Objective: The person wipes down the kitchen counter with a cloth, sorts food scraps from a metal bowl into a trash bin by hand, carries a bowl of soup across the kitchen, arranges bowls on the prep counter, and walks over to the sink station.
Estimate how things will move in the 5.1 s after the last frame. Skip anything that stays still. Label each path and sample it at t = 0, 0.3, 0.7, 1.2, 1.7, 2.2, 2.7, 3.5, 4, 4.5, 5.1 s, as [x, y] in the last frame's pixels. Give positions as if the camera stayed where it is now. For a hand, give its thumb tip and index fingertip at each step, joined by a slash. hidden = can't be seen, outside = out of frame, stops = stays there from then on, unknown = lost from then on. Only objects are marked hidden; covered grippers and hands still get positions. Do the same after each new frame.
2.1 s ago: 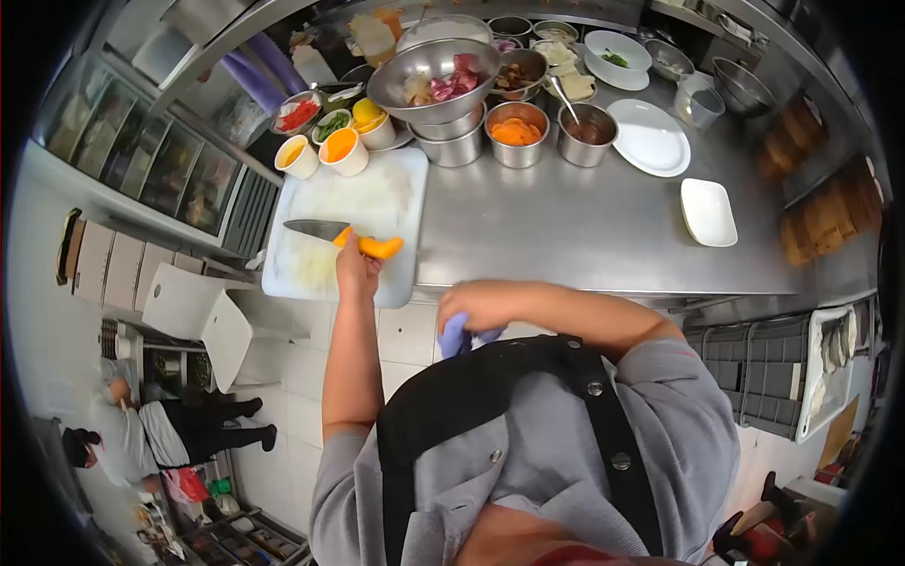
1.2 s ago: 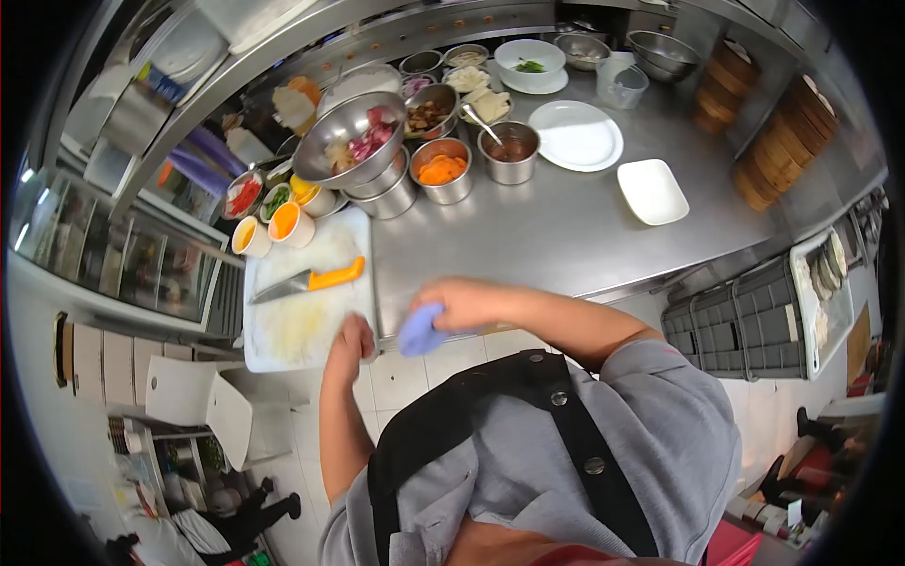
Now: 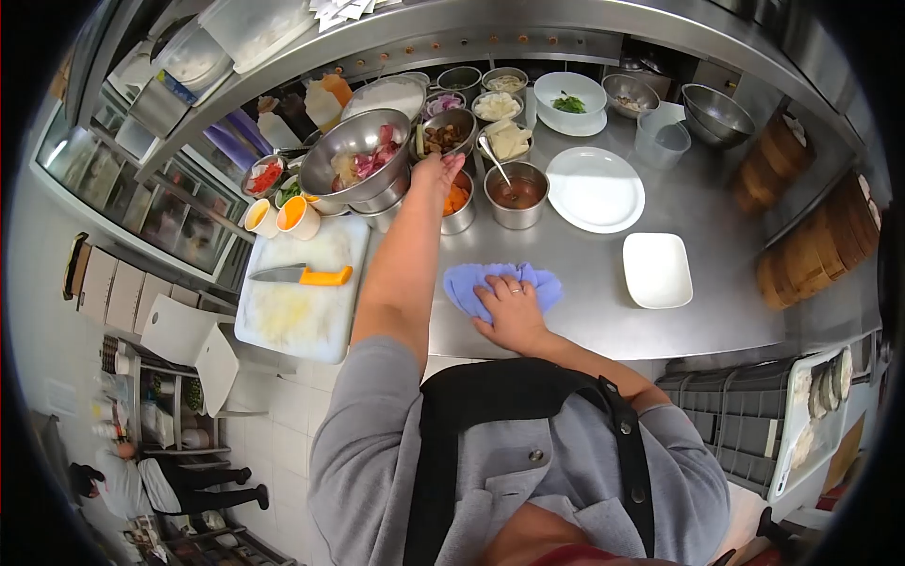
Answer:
small steel bowl of garlic and leek pieces: [445, 134] [449, 133] [450, 130] [489, 87] [461, 125] [388, 271] [393, 278] [397, 278] [398, 279] [385, 261] [449, 134]
steel canister of dark mushrooms: hidden hidden hidden [460, 153] [460, 153] [460, 153] [456, 155] [451, 139] [436, 152] [436, 152] hidden
left hand: [433, 147]/[444, 152] [439, 154]/[436, 153] [436, 151]/[435, 147] [445, 103]/[454, 100] [434, 153]/[438, 154] [361, 296]/[361, 291] [369, 304]/[368, 303] [372, 303]/[373, 300] [373, 302]/[374, 299] [355, 286]/[358, 277] [436, 157]/[437, 156]
right hand: [480, 320]/[481, 288] [478, 319]/[480, 288] [477, 317]/[477, 286] [479, 315]/[479, 287] [478, 320]/[480, 286] [466, 165]/[463, 159] [455, 170]/[458, 164] [469, 138]/[461, 125] [452, 124]/[448, 114] [448, 223]/[447, 204] [484, 294]/[479, 287]

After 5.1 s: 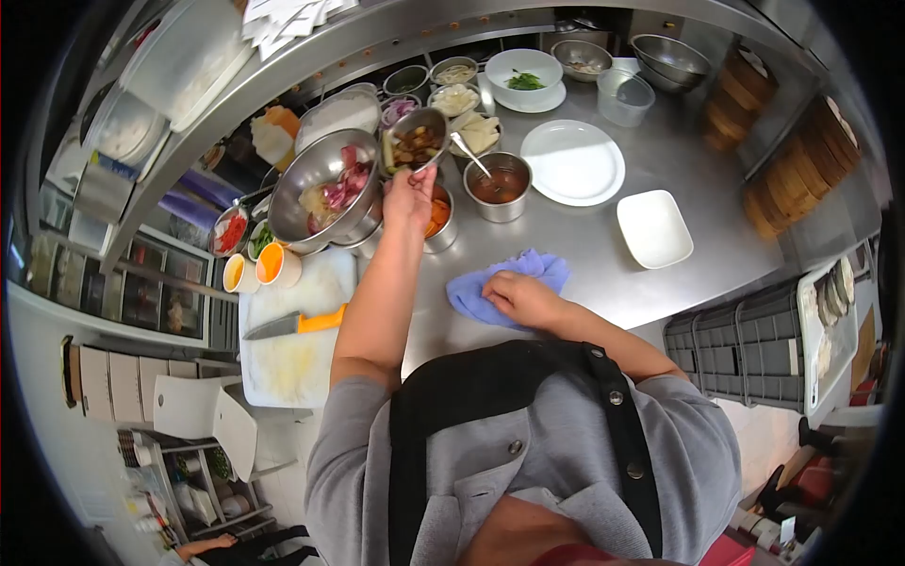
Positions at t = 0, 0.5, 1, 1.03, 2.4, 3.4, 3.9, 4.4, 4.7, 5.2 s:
blue cleaning cloth: [505, 287] [508, 290] [529, 288] [529, 288] [434, 315] stops
large steel mixing bowl: [325, 190] [325, 190] [325, 190] [325, 190] [325, 190] [223, 263] [167, 361] [164, 290] [181, 278] [186, 241]
crumpled yellowish plastic wrap: [314, 202] [314, 202] [314, 202] [314, 202] [314, 202] [231, 265] [174, 362] [169, 290] [187, 284] [192, 247]
left hand: [409, 169]/[408, 167] [408, 165]/[411, 163] [484, 267]/[489, 254] [499, 284]/[497, 261] [423, 391]/[405, 361] [299, 482]/[296, 471] [241, 479]/[237, 470] [196, 423]/[194, 413] [174, 383]/[176, 378] [160, 331]/[161, 326]
right hand: [495, 299]/[488, 292] [529, 289]/[524, 281] [685, 228]/[686, 219] [688, 227]/[690, 218] [441, 346]/[424, 324] [260, 282]/[260, 270] [184, 375]/[183, 363] [174, 308]/[176, 298] [186, 290]/[188, 282] [189, 251]/[192, 247]

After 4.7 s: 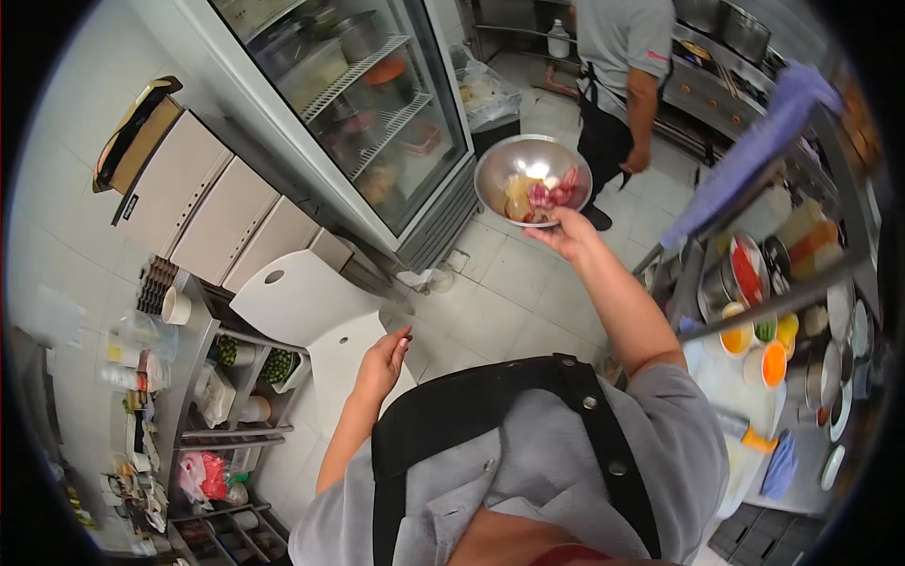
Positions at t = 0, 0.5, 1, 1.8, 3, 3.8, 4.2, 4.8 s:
large steel mixing bowl: [533, 181] [522, 122] [498, 56] [473, 61] [488, 72] [475, 61] [478, 64] [484, 67]
crumpled yellowish plastic wrap: [518, 191] [515, 136] [494, 65] [463, 79] [463, 57] hidden hidden hidden
left hand: [403, 341]/[408, 331] [388, 205]/[388, 196] [418, 92]/[418, 87] [418, 108]/[420, 110] [457, 38]/[453, 40] [472, 68]/[469, 65] [470, 66]/[465, 62] [465, 47]/[455, 51]
right hand: [545, 214]/[540, 198] [526, 141]/[524, 136] [504, 70]/[504, 68] [486, 69]/[483, 71] [504, 76]/[497, 79] [494, 62]/[486, 65] [494, 65]/[487, 69] [499, 71]/[492, 75]

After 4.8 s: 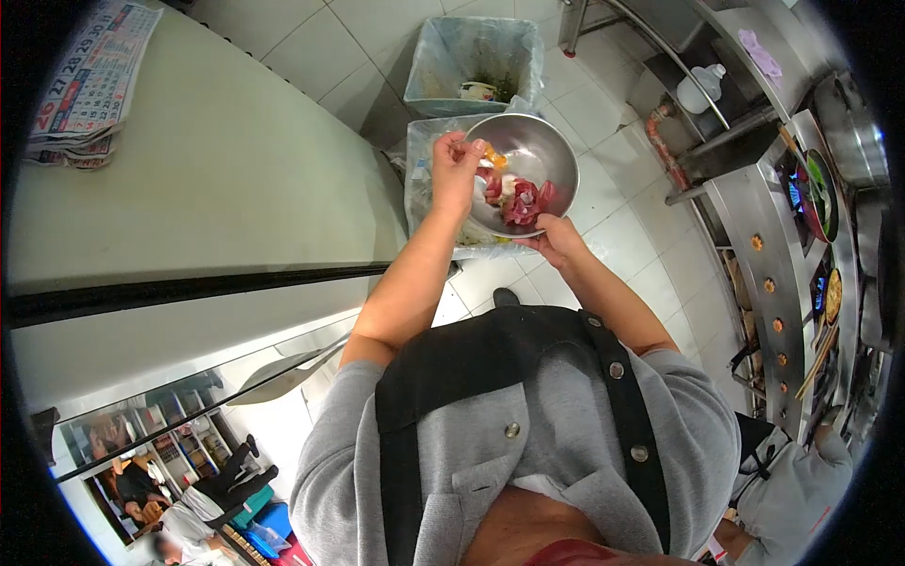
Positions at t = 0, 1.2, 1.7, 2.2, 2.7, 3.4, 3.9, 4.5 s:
large steel mixing bowl: [518, 175] [453, 1] [466, 45] [328, 303] [290, 427] outside outside outside
left hand: [483, 144]/[462, 134] [411, 383]/[411, 378] [378, 415]/[378, 416] [367, 498]/[360, 492] [325, 541]/[318, 537] outside outside outside
right hand: [535, 221]/[524, 203] [488, 10]/outside [504, 51]/[507, 35] [423, 299]/[433, 282] [306, 415]/[304, 404] outside outside outside

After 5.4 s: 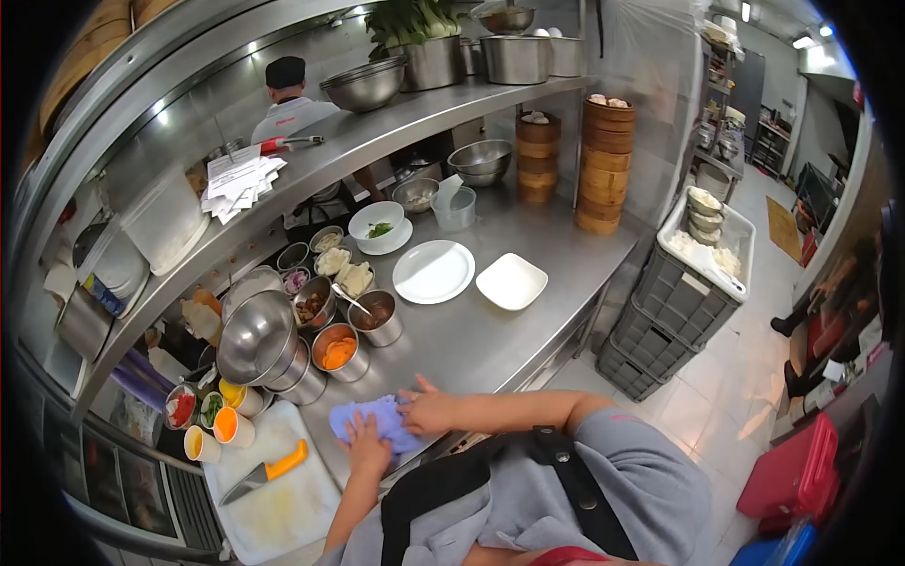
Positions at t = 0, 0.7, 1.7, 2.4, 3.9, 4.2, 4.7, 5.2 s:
blue cleaning cloth: [373, 423] [353, 423] [324, 433] [419, 363] [372, 429] [453, 411] [597, 253] [583, 256]
medium shiny steel bowl: [365, 76] [361, 81] [418, 352] [422, 362] [316, 458] [358, 418] stops
left hand: [385, 441]/[364, 413] [375, 416]/[358, 411] [306, 433]/[310, 428] [395, 385]/[382, 380] [309, 491]/[295, 484] [337, 443]/[328, 439] [358, 387]/[357, 386] [453, 389]/[443, 393]
right hand: [416, 424]/[404, 413] [361, 75]/[363, 70] [465, 366]/[460, 358] [426, 379]/[399, 369] [373, 487]/[340, 475] [476, 428]/[441, 429] [600, 271]/[593, 251] [574, 270]/[573, 248]

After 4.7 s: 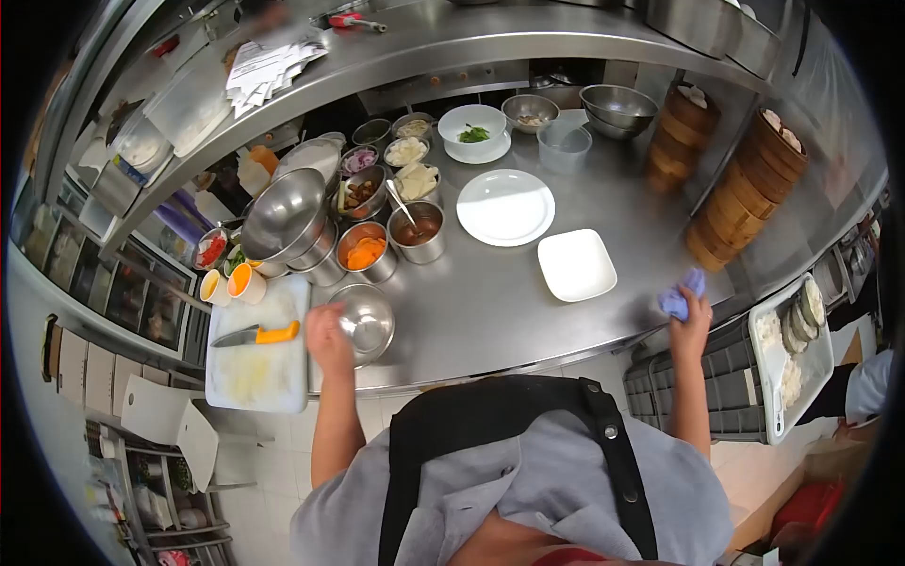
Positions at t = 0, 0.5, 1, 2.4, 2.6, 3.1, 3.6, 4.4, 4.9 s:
blue cleaning cloth: [680, 294] [667, 282] [669, 281] [680, 273] [639, 260] [485, 307] [474, 343] [588, 374] [651, 389]
medium shiny steel bowl: outside outside outside [509, 299] [476, 322] [480, 315] [488, 317] [459, 298] [438, 304]
left hand: [341, 313]/[345, 309] [450, 347]/[440, 345] [498, 51]/[503, 30] [494, 353]/[490, 342] [461, 365]/[458, 351] [441, 323]/[443, 303] [448, 308]/[450, 291] [427, 322]/[424, 310] [412, 331]/[409, 325]
right hand: [671, 315]/[677, 289] [650, 290]/[663, 266] [651, 290]/[665, 267] [676, 273]/[679, 263] [633, 281]/[641, 259] [460, 348]/[456, 308] [468, 364]/[461, 351] [610, 457]/[615, 457] [678, 356]/[675, 355]

